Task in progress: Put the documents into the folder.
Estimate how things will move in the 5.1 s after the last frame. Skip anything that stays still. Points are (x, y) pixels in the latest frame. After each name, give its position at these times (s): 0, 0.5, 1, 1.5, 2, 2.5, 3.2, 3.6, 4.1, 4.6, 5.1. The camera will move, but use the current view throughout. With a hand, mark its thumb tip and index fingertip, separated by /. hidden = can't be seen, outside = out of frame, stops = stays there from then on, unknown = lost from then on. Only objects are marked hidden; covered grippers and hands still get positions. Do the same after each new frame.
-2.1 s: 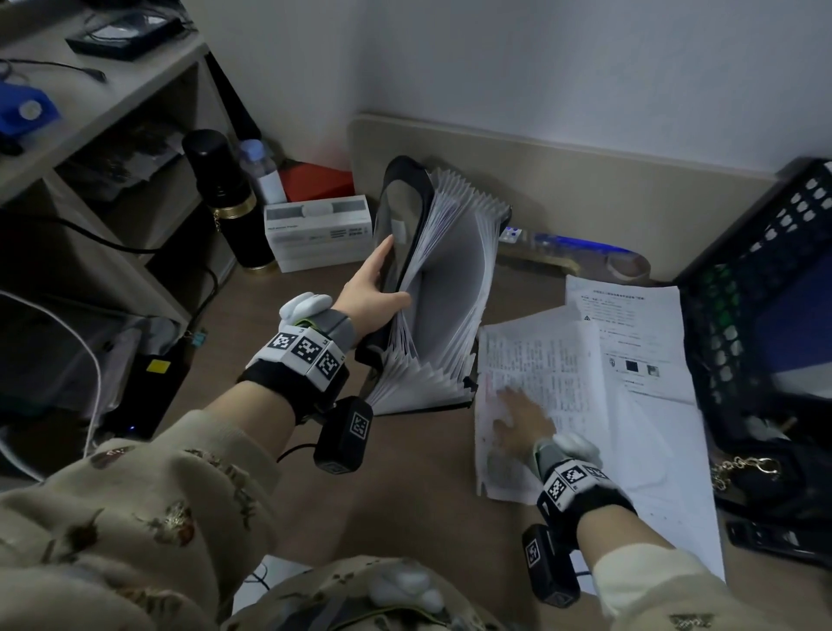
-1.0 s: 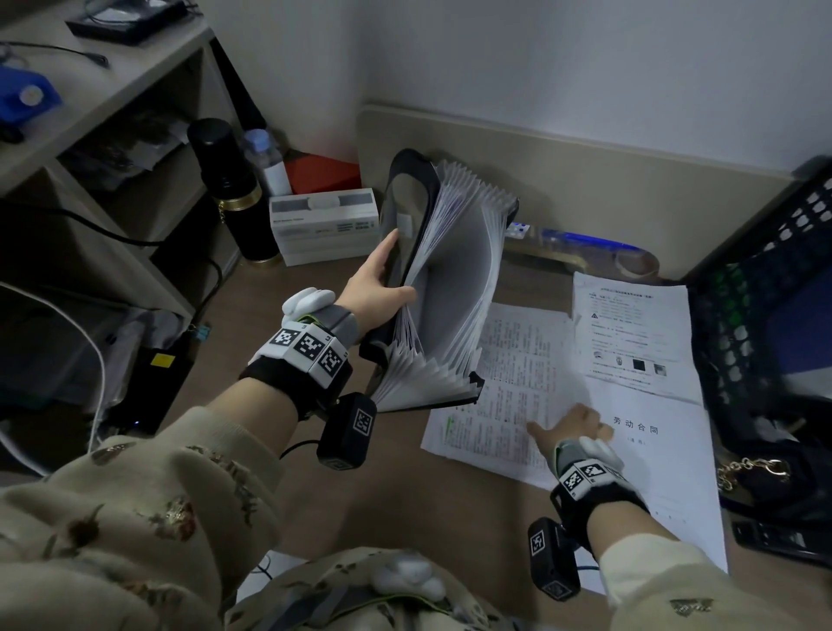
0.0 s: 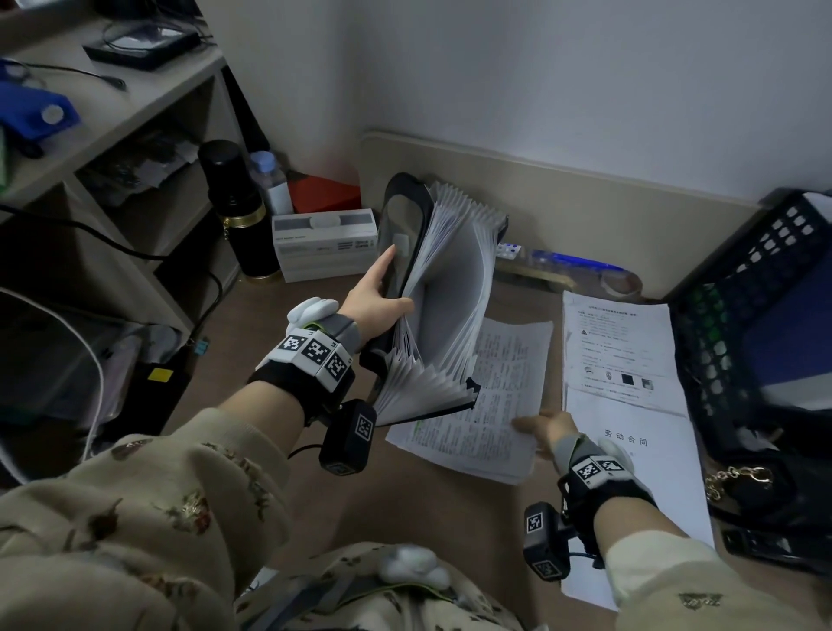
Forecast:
densely printed document: (486, 401) (487, 384) (536, 276) (583, 167) (505, 265) (489, 293) (455, 298) (442, 294) (435, 296) (441, 301) (440, 302)
left hand: (407, 304)/(393, 245) (404, 302)/(389, 243) (410, 304)/(397, 244) (415, 306)/(400, 246) (421, 309)/(404, 247) (424, 314)/(410, 249) (415, 312)/(402, 246) (406, 306)/(393, 244) stops
right hand: (514, 427)/(522, 422) (520, 397)/(522, 392) (569, 300)/(562, 306) (621, 237)/(607, 258) (553, 296)/(546, 307) (537, 316)/(521, 319) (475, 293)/(486, 306) (474, 310)/(466, 312) (440, 330)/(434, 335) (454, 332)/(452, 343) (459, 313)/(465, 318)

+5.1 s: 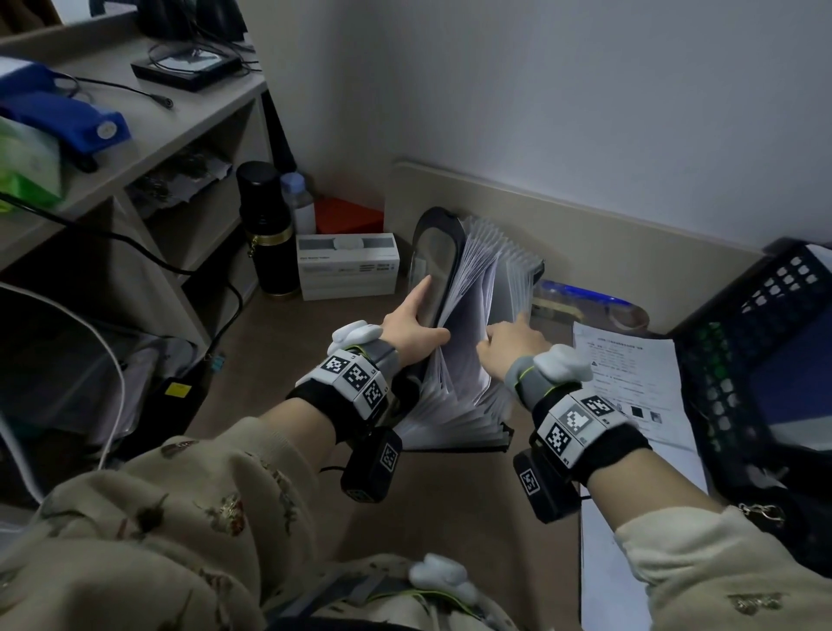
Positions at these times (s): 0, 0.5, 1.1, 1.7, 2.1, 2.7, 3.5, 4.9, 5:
black accordion folder: (458, 332) (455, 332) (457, 330) (450, 328) (483, 338) (506, 337) (491, 329) (480, 328) (482, 328)
white contract with title page: (603, 546) (603, 546) (603, 546) (603, 546) (603, 546) (648, 535) (536, 500) (506, 479) (519, 462)
printed form with small pictures: (632, 384) (632, 384) (632, 384) (632, 384) (632, 384) (632, 384) (606, 362) (635, 381) (635, 381)
left hand: (442, 334)/(428, 274) (440, 332)/(426, 273) (461, 317)/(427, 274) (430, 327)/(414, 271) (468, 342)/(453, 281) (497, 350)/(487, 282) (476, 338)/(463, 275) (462, 332)/(449, 272) (462, 332)/(449, 272)
right hand: (490, 343)/(493, 347) (485, 340)/(479, 345) (455, 352)/(463, 372) (430, 359)/(442, 384) (482, 352)/(484, 350) (580, 444)/(599, 426) (525, 425)/(546, 406) (556, 484)/(565, 482) (565, 458)/(568, 457)

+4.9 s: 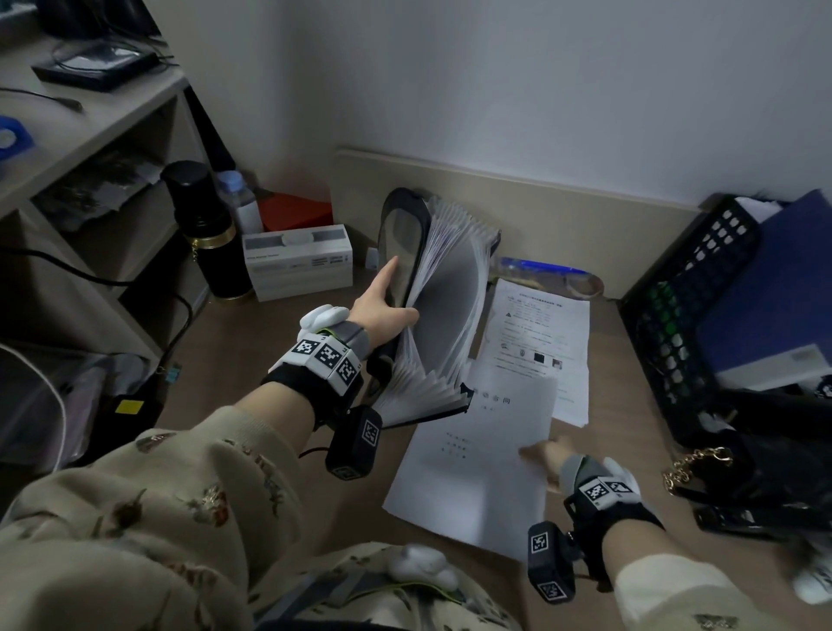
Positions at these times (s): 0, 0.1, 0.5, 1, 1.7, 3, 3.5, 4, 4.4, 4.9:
black accordion folder: (432, 310) (433, 309) (430, 309) (434, 311) (432, 311) (414, 307) (417, 309) stops
white contract with title page: (476, 455) (487, 437) (473, 429) (508, 379) (610, 211) (483, 279) (478, 285) (444, 297) (433, 306) (433, 307)
right hand: (523, 453)/(532, 451) (530, 428)/(533, 426) (513, 446)/(517, 445) (553, 374)/(546, 378) (669, 253)/(657, 274) (544, 275)/(547, 297) (538, 273)/(543, 290) (472, 296)/(476, 303) (447, 297)/(458, 327) (459, 300)/(457, 328)

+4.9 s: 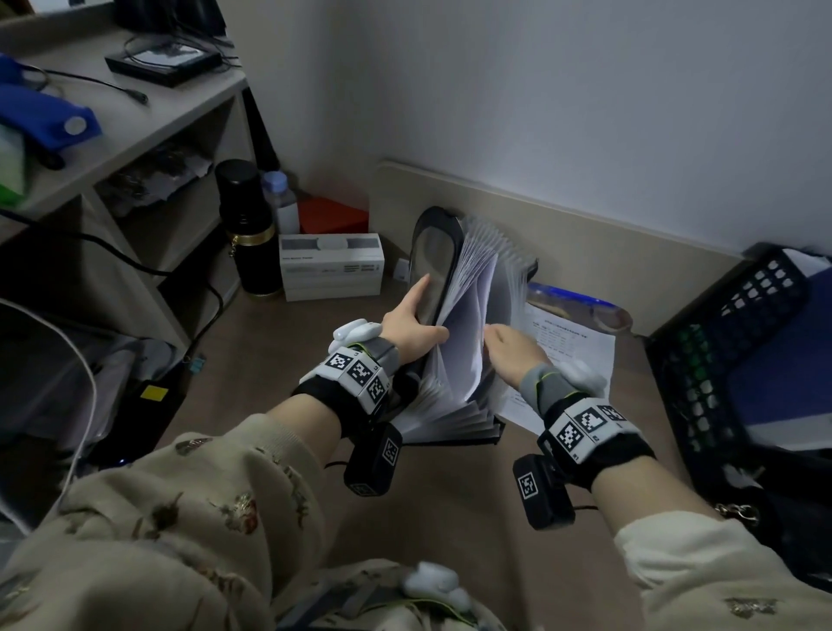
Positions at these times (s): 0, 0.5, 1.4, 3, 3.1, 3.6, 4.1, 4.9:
printed form with small pictures: (567, 356) (567, 356) (567, 356) (541, 380) (530, 391) (504, 419) (505, 420) (515, 398)
left hand: (441, 334)/(428, 274) (440, 335)/(430, 274) (448, 313)/(415, 269) (438, 333)/(418, 275) (442, 334)/(422, 275) (441, 334)/(421, 276) (446, 334)/(423, 276) (449, 337)/(427, 279)
right hand: (491, 325)/(487, 352) (509, 353)/(502, 325) (452, 346)/(449, 325) (474, 452)/(476, 428) (465, 463)/(463, 439) (515, 457)/(566, 431) (515, 471)/(538, 465) (540, 423)/(531, 431)

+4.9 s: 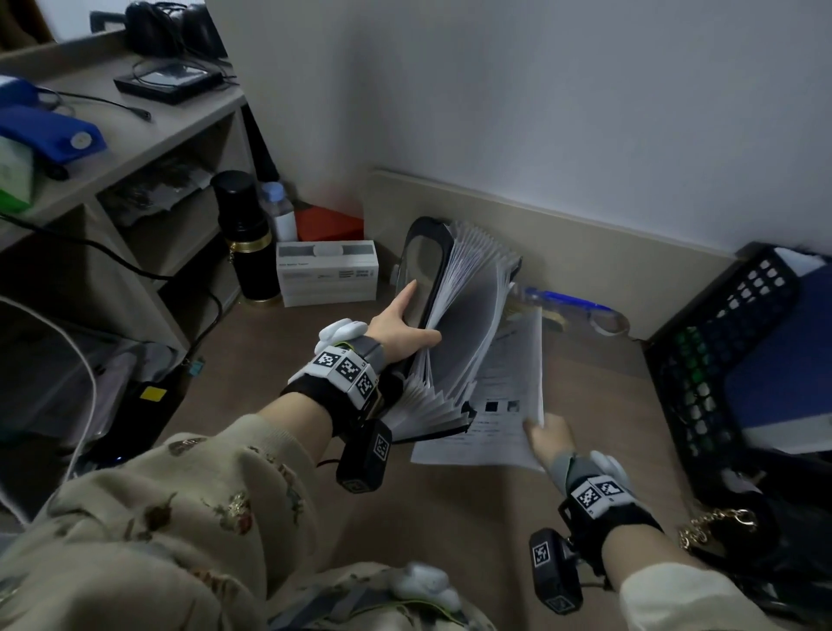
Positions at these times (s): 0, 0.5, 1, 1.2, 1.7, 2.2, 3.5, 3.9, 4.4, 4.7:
printed form with small pictures: (501, 397) (547, 312) (589, 219) (542, 254) (500, 323) (484, 326) (453, 324) (456, 327) stops
right hand: (529, 424)/(520, 432) (589, 356)/(583, 361) (614, 307)/(607, 318) (582, 318)/(579, 322) (543, 369)/(535, 370) (531, 364)/(522, 368) (484, 343)/(483, 356) (488, 355)/(489, 354) (481, 358)/(487, 357) (472, 356)/(475, 359)

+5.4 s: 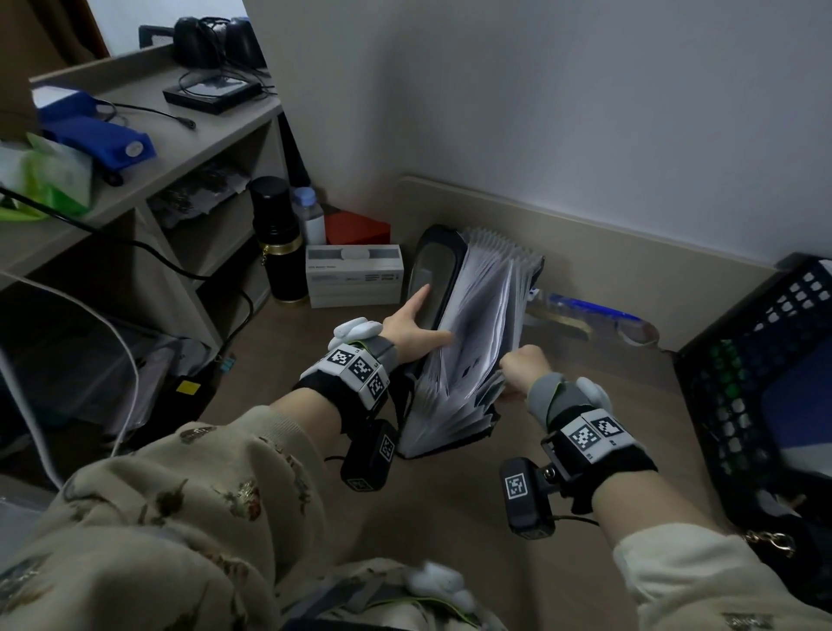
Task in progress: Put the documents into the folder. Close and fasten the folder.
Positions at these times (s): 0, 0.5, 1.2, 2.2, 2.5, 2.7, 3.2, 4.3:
black accordion folder: (463, 341) (479, 399) (448, 427) (452, 420) (450, 417) (449, 417) (445, 418) (476, 427)
left hand: (452, 339)/(429, 284) (468, 413)/(433, 357) (433, 423)/(431, 435) (443, 458)/(425, 425) (423, 442)/(427, 425) (394, 411)/(388, 395) (339, 410)/(303, 421) (431, 392)/(427, 400)
right hand: (506, 365)/(499, 369) (537, 394)/(539, 404) (459, 422)/(478, 442) (465, 496)/(484, 439) (465, 494)/(485, 438) (465, 494)/(485, 438) (463, 495)/(483, 440) (457, 494)/(479, 439)

